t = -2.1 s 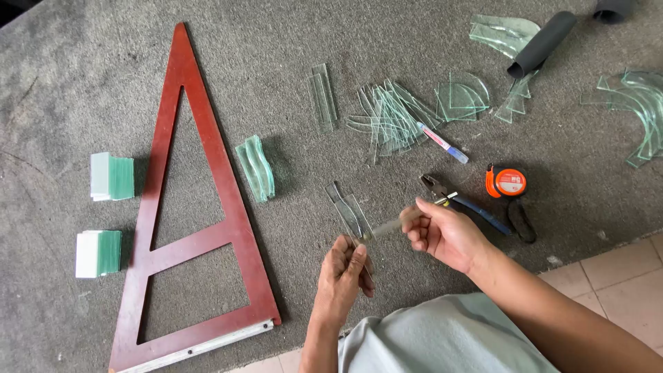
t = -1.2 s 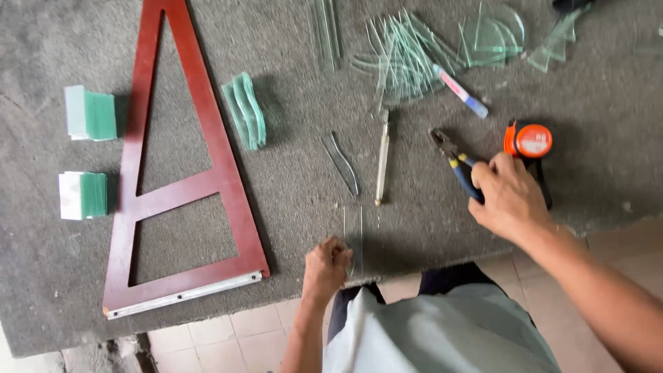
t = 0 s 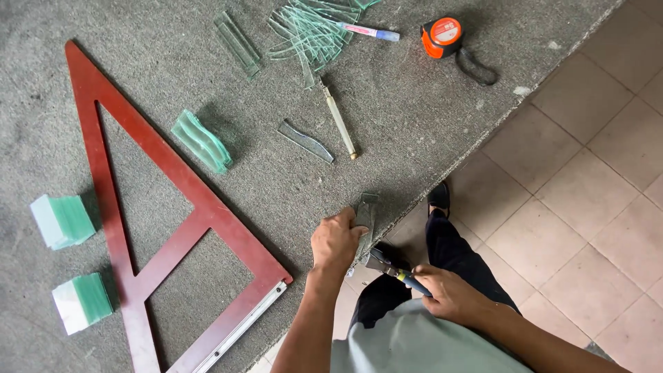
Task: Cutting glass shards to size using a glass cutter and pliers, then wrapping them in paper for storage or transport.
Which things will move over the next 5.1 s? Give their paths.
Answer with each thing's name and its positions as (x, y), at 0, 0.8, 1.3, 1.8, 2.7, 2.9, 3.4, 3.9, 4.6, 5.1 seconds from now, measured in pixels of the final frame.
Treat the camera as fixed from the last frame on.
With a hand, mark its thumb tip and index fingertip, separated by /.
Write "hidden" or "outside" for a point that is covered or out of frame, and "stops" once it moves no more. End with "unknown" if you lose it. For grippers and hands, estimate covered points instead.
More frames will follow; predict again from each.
blue-handled pliers: (399, 274) (402, 275) (402, 275) (409, 275) (409, 280) (407, 280) (406, 279) (418, 280) (377, 94) (368, 27)
clear glass strip: (365, 227) (376, 228) (389, 225) (387, 228) (394, 226) (394, 227) (392, 224) (384, 221) (340, 202) (351, 199)
thin glass offcut: hidden hidden hidden hidden hidden hidden hidden (389, 247) (342, 67) (316, 6)
left hand: (367, 229)/(353, 227) (378, 216)/(369, 210) (390, 199)/(364, 179) (388, 202)/(370, 177) (385, 195)/(376, 169) (391, 195)/(376, 170) (380, 196)/(370, 171) (376, 197)/(365, 172) (348, 190)/(334, 188) (353, 192)/(347, 190)
right hand: (427, 296)/(420, 293) (425, 296)/(416, 289) (427, 298)/(415, 286) (434, 301)/(423, 289) (432, 308)/(416, 289) (432, 307)/(415, 287) (428, 306)/(411, 284) (444, 304)/(427, 287) (412, 103)/(405, 105) (402, 33)/(398, 40)

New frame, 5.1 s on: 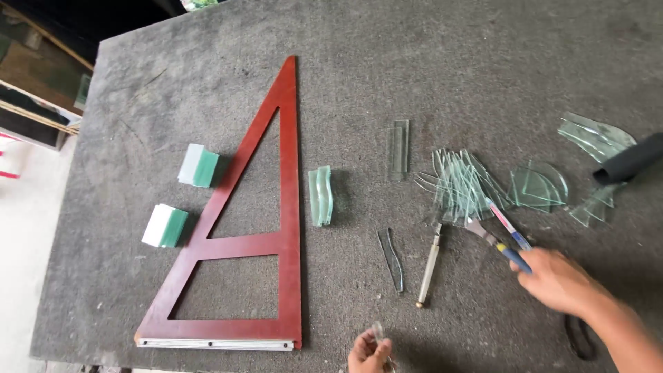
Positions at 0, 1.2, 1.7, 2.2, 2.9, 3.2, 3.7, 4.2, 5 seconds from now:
glass cutter with brass end: (429, 267) (429, 267) (429, 267) (435, 299) (481, 309) (448, 289) (428, 284) (430, 284) (460, 278)
blue-handled pliers: (500, 247) (484, 269) (486, 292) stops
clear glass strip: (381, 347) (316, 175) hidden hidden hidden hidden hidden hidden hidden
clear glass strip: (401, 146) (401, 146) (393, 151) (368, 269) (378, 272) (387, 269) (393, 275) stops
left hand: (388, 343)/(383, 335) (327, 175)/(309, 155) (397, 164)/(383, 166) (362, 268)/(364, 275) (372, 276)/(361, 259) (385, 296)/(384, 260) (392, 310)/(385, 263) (391, 302)/(386, 264) (392, 298)/(386, 263)
right hand: (526, 276)/(518, 274) (485, 301)/(495, 290) (431, 297)/(430, 270) (437, 309)/(426, 308) (455, 304)/(454, 309) (422, 299)/(422, 297) (403, 295)/(405, 292) (405, 295)/(406, 295) (421, 264)/(420, 275)

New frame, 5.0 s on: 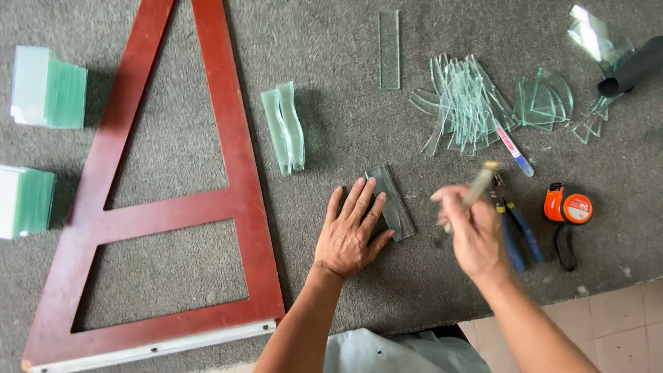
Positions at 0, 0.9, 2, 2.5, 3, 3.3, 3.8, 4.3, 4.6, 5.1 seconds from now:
glass cutter with brass end: (469, 198) (453, 187) (426, 192) (423, 194) (418, 205) (421, 211) (429, 226) (432, 239) (437, 248) (446, 268)
right hand: (453, 192)/(434, 203) (426, 174)/(421, 176) (403, 178)/(408, 180) (405, 178)/(410, 186) (402, 188)/(407, 199) (404, 193)/(408, 204) (411, 208)/(418, 218) (411, 215)/(421, 230) (417, 223)/(427, 236) (428, 242)/(430, 256)

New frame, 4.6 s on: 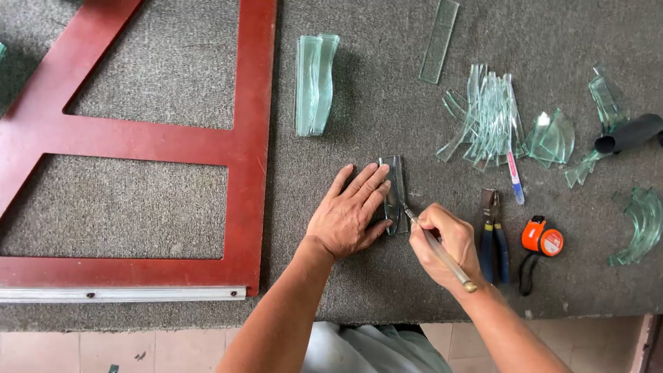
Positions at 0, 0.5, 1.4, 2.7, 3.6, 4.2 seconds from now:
glass cutter with brass end: (438, 250) (433, 269) (403, 202) (418, 211) (388, 192) (356, 173)
blue-handled pliers: (492, 230) (492, 230) (492, 230) (492, 230) (492, 230) (458, 220)
clear glass strip: (394, 195) (397, 196) (373, 171) (456, 209) (400, 254) (346, 278)
left hand: (390, 224)/(388, 181) (394, 224)/(389, 183) (378, 188)/(363, 183) (459, 212)/(445, 214) (410, 236)/(410, 236) (333, 287)/(330, 285)
right hand: (419, 222)/(427, 237) (422, 242)/(422, 255) (439, 231)/(451, 200) (508, 214)/(487, 224) (450, 197)/(441, 210) (432, 251)/(449, 239)

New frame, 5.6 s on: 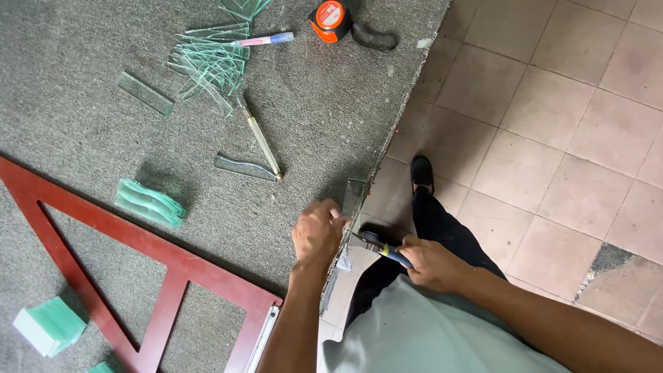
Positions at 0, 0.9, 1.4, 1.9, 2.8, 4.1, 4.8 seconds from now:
glass cutter with brass end: (260, 139) (260, 139) (260, 139) (260, 139) (260, 139) (264, 147) (276, 116)
blue-handled pliers: (384, 250) (386, 242) (389, 243) (409, 170) (198, 10) (259, 72) (259, 72)
clear glass strip: (350, 212) (355, 200) (354, 202) (315, 198) (188, 169) (107, 169) (107, 169)
clear glass strip: (145, 93) (145, 93) (145, 93) (145, 93) (145, 93) (161, 164) (183, 169)
left hand: (349, 218)/(337, 219) (345, 174)/(326, 154) (339, 178)/(329, 153) (324, 184)/(304, 182) (165, 150)/(167, 167) (144, 169)/(150, 170) (187, 179)/(163, 180)
right hand: (410, 265)/(409, 265) (411, 269)/(395, 255) (418, 266)/(401, 254) (448, 179)/(439, 177) (275, 13)/(278, 22) (208, 151)/(210, 148) (238, 150)/(244, 149)

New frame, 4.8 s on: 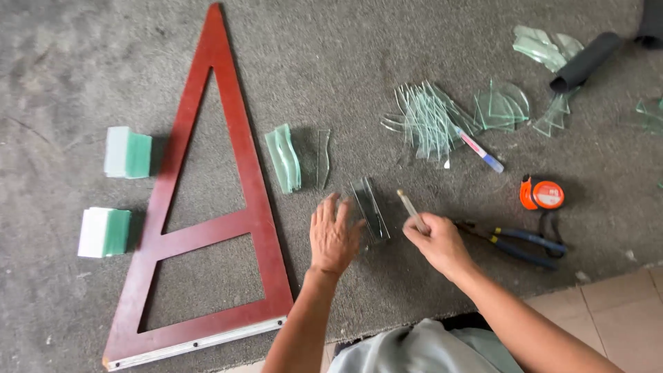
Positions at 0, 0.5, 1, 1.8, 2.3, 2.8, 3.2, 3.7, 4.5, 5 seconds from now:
glass cutter with brass end: (413, 213) (414, 208) (420, 213) (468, 200) (475, 189) (448, 196) (445, 195) (445, 197) (442, 204) (449, 215)
left hand: (365, 218)/(349, 200) (384, 239)/(371, 200) (383, 239)/(371, 201) (386, 240)/(374, 202) (386, 239)/(375, 197) stops
right hand: (408, 232)/(409, 235) (395, 225)/(395, 226) (395, 229)/(395, 229) (419, 191)/(409, 210) (406, 184)/(411, 183) (384, 186)/(390, 185) (385, 182)/(390, 187) (389, 185)/(392, 188) (386, 192)/(388, 197) (390, 202)/(391, 210)

